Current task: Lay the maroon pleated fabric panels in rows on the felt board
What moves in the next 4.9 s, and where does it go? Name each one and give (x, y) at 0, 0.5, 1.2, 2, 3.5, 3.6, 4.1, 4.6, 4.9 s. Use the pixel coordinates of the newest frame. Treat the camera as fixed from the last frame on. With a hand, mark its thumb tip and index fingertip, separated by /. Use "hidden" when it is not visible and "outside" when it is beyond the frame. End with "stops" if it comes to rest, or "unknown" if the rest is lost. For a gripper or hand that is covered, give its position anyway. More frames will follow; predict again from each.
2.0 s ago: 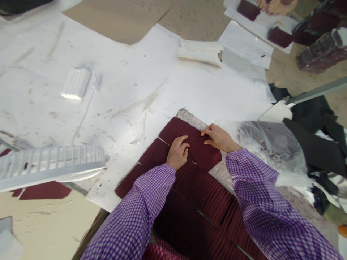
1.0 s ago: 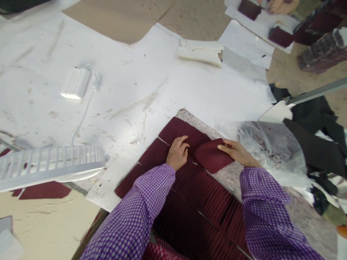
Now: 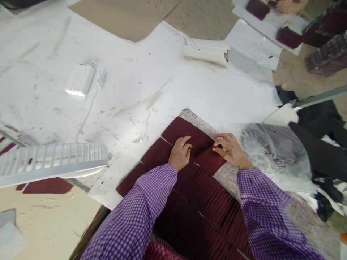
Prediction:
maroon fabric panel stack: (211, 157) (210, 155) (210, 156) (229, 161) (218, 156) (227, 158) (211, 170) (202, 169) (200, 174)
left hand: (188, 149)/(192, 148) (188, 150)/(192, 147) (188, 150)/(196, 146) (188, 150)/(195, 146) (192, 150)/(195, 145) (192, 150)/(195, 145) (192, 150)/(195, 145) (192, 150)/(195, 145) (193, 153)/(198, 142)
right hand: (213, 147)/(214, 148) (215, 148)/(218, 153) (201, 147)/(201, 141) (232, 152)/(229, 146) (214, 144)/(213, 143) (223, 145)/(222, 145) (209, 151)/(210, 151) (203, 148)/(204, 149) (194, 154)/(193, 155)

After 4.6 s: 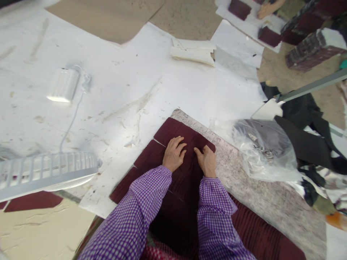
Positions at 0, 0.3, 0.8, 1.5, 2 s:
maroon fabric panel stack: (196, 168) (194, 173) (201, 159) (200, 153) (200, 153)
left hand: (185, 150)/(188, 144) (187, 153)/(190, 141) (179, 146)/(182, 137) (181, 147)/(183, 139) (188, 151)/(188, 140)
right hand: (196, 148)/(197, 148) (187, 154)/(187, 155) (205, 147)/(204, 138) (203, 141)/(202, 133) (202, 140)/(201, 134)

